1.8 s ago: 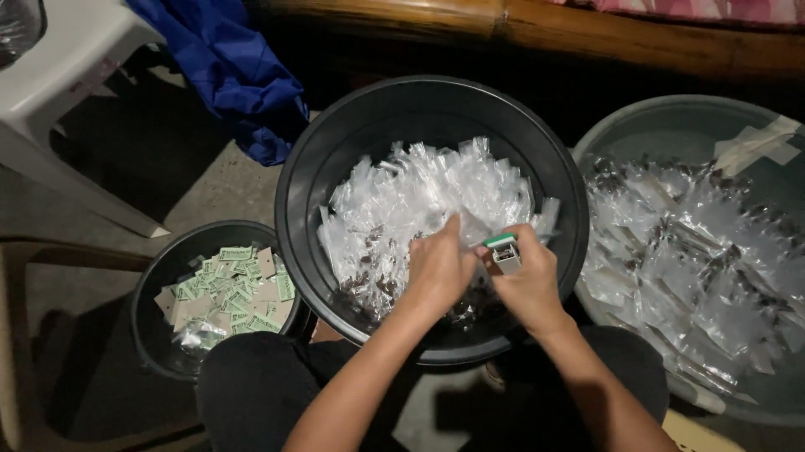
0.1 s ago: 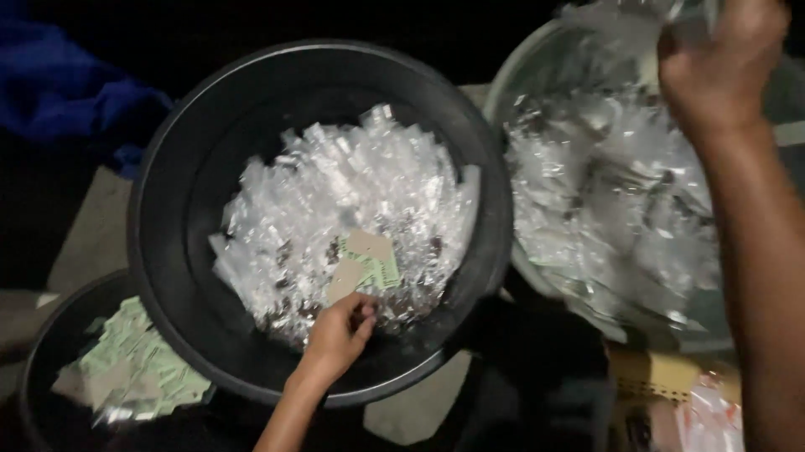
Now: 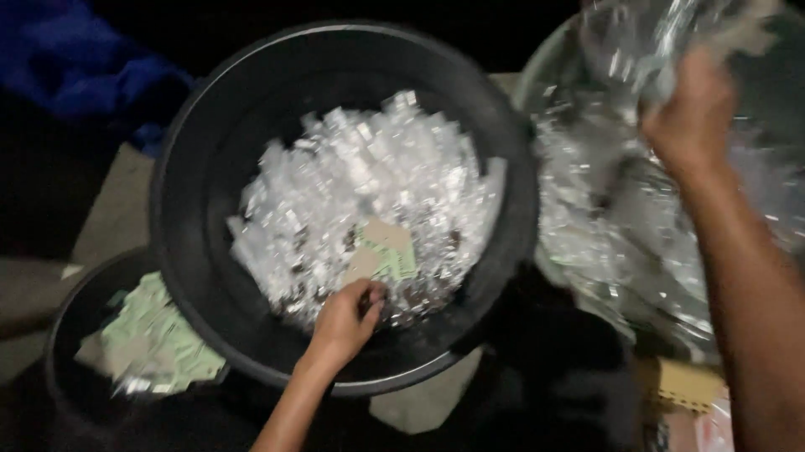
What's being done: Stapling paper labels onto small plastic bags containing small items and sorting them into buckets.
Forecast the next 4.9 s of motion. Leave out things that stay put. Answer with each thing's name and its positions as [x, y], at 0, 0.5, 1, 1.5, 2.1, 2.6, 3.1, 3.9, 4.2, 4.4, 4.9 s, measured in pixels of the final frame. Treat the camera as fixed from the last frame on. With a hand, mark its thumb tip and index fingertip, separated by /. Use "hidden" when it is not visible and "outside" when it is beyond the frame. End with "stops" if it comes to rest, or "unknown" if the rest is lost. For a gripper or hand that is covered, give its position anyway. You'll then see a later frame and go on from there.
green and white stapler: [667, 69] [592, 189] [534, 158] [513, 168] [576, 158] [604, 150] [504, 186] [553, 215] [564, 207] [563, 187] [538, 154]
labeled bunch of small plastic bags: [635, 40] [575, 230] hidden hidden hidden hidden hidden hidden hidden hidden hidden
green printed paper label: hidden hidden hidden [379, 233] [511, 160] [519, 145] [446, 200] [435, 231] [431, 234] [452, 237] [453, 202]
bunch of small clear plastic bags: hidden hidden hidden hidden hidden hidden [433, 144] [432, 319] [443, 293] [462, 275] [453, 251]
left hand: [375, 305]/[379, 294] [382, 251]/[405, 223] [388, 242]/[392, 233] [386, 253]/[380, 221] [382, 183]/[391, 168] [429, 213]/[433, 215] [415, 191]/[408, 185] [454, 287]/[456, 260] [430, 248]/[416, 216] [446, 251]/[443, 239] [458, 217]/[450, 202]
right hand: [660, 98]/[677, 71] [596, 206]/[608, 193] [479, 178]/[494, 164] [470, 193]/[488, 176] [524, 175]/[548, 152] [549, 154]/[575, 142] [468, 211]/[488, 188] [475, 235]/[514, 201] [559, 175]/[565, 153] [542, 150]/[546, 160] [500, 129]/[510, 138]

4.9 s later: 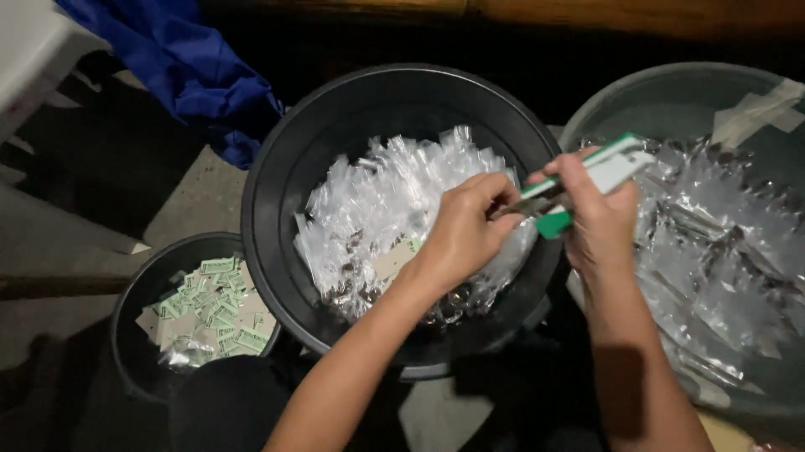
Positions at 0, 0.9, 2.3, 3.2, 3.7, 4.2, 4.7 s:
green and white stapler: [594, 176] [685, 166] [598, 229] [611, 227] [592, 209] [536, 209] [559, 192]
green printed paper label: [518, 207] [594, 142] [524, 226] [523, 239] [484, 235] [490, 214] [495, 197]
bunch of small clear plastic bags: [513, 249] [572, 194] [521, 259] [495, 302] [469, 287] [494, 302] [479, 239]
left hand: [520, 221]/[517, 206] [530, 197]/[528, 187] [475, 225]/[465, 212] [500, 258]/[513, 248] [468, 252]/[459, 238] [494, 272]/[486, 260] [478, 211]/[479, 191]
right hand: [564, 152]/[570, 162] [618, 164]/[663, 157] [542, 248]/[561, 234] [541, 248]/[561, 234] [594, 197]/[592, 180] [512, 192]/[520, 215] [520, 205]/[544, 199]

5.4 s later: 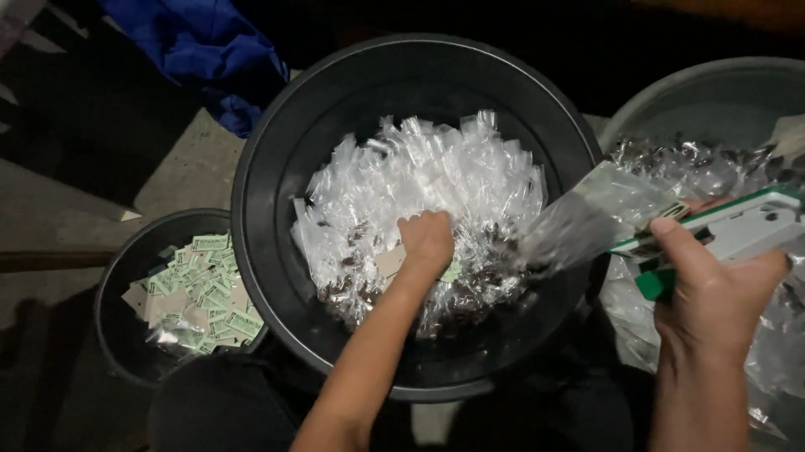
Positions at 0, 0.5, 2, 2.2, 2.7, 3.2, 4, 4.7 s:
green and white stapler: [722, 234] [676, 229] [614, 212] [587, 195] [600, 209] [562, 236] [549, 201] [572, 237]
green printed paper label: [629, 195] [575, 195] [530, 264] [510, 268] [518, 263] [490, 256] [496, 263] [500, 221]
bunch of small clear plastic bags: [572, 231] [558, 226] [514, 313] [516, 310] [509, 304] [485, 308] [496, 316] [481, 278]
left hand: [442, 234]/[444, 237] [477, 166]/[473, 169] [524, 277]/[525, 254] [527, 282]/[516, 257] [504, 273]/[498, 267] [476, 268]/[470, 260] [497, 273]/[488, 260] [507, 280]/[455, 207]
right hand: [658, 216]/[717, 218] [610, 221]/[640, 210] [578, 189]/[574, 213] [563, 171]/[562, 213] [574, 187]/[573, 219] [526, 213]/[532, 226] [532, 181]/[533, 205] [514, 246]/[539, 230]

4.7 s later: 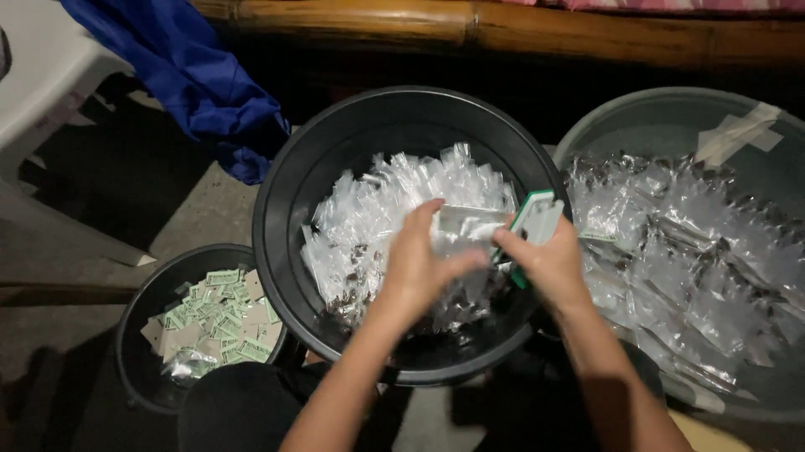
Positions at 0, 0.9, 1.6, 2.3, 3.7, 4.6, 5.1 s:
green and white stapler: [535, 225] [527, 227] [530, 233] [742, 138] hidden [541, 193] [601, 175]
green printed paper label: [475, 216] [472, 237] [484, 252] [740, 120] hidden hidden hidden
bunch of small clear plastic bags: [465, 264] [431, 256] [462, 300] [741, 103] hidden hidden hidden
green printed paper label: hidden hidden [404, 253] [404, 253] [408, 252] [483, 195] [537, 161]
left hand: [485, 258]/[438, 207] [442, 205]/[437, 161] [487, 289]/[496, 231] [419, 297]/[426, 285] [389, 253]/[394, 243] [468, 198]/[469, 181] [422, 232]/[409, 247]
right hand: [490, 237]/[508, 223] [492, 246]/[509, 234] [510, 256]/[522, 233] [749, 154]/[758, 138] unknown

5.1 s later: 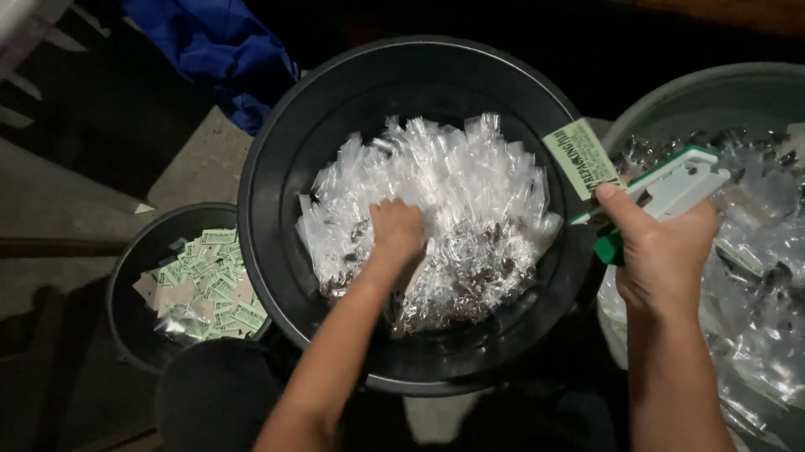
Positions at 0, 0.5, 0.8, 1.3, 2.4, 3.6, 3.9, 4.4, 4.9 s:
green and white stapler: [664, 188] [595, 207] [569, 195] [617, 214] [624, 197] [679, 185] [568, 195] [623, 203] [627, 210]
green printed paper label: [582, 158] [516, 215] [480, 192] [498, 213] [537, 227] [579, 176] [499, 202] [500, 197] [502, 208]
bunch of small clear plastic bags: hidden [447, 171] [493, 238] [490, 279] [517, 291] [577, 220] [507, 246] [505, 256] [489, 259]
left hand: [430, 218]/[415, 232] [461, 195]/[447, 162] [488, 256]/[480, 221] [493, 256]/[516, 238] [532, 243]/[531, 235] [463, 174]/[453, 182] [473, 187]/[471, 184] [501, 216]/[503, 181] [483, 221]/[475, 198]
right hand: [606, 186]/[642, 184] [549, 227]/[584, 198] [515, 207]/[545, 187] [524, 229]/[562, 207] [635, 159]/[596, 183] [611, 187]/[665, 180] [509, 207]/[544, 189] [531, 211]/[576, 197] [561, 194]/[588, 191]

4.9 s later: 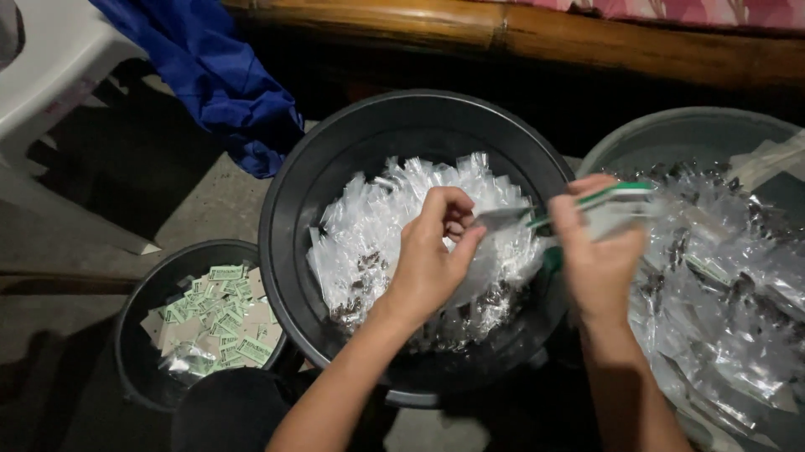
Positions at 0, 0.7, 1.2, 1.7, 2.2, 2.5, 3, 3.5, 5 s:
green and white stapler: [601, 213] [637, 194] [713, 211] [667, 204] [567, 197] [574, 203] [574, 210] [572, 195] [509, 234]
green printed paper label: [501, 218] [508, 204] [644, 172] [593, 170] [492, 177] [484, 195] [495, 202] [514, 243] [480, 214]
bunch of small clear plastic bags: [493, 261] [493, 248] [609, 206] [567, 206] [519, 218] [493, 245] [502, 264] [521, 285] [485, 265]
left hand: [486, 230]/[479, 210] [489, 218]/[497, 204] [499, 154]/[488, 156] [464, 184]/[454, 185] [510, 227]/[495, 209] [513, 209]/[509, 147] [515, 232]/[525, 211] [525, 250]/[523, 233] [486, 251]/[465, 208]
right hand: [547, 204]/[569, 201] [588, 188]/[590, 187] [654, 199]/[704, 197] [611, 205]/[643, 194] [522, 207]/[541, 194] [512, 215]/[540, 198] [521, 229]/[547, 210] [552, 176]/[555, 199] [488, 242]/[505, 224]

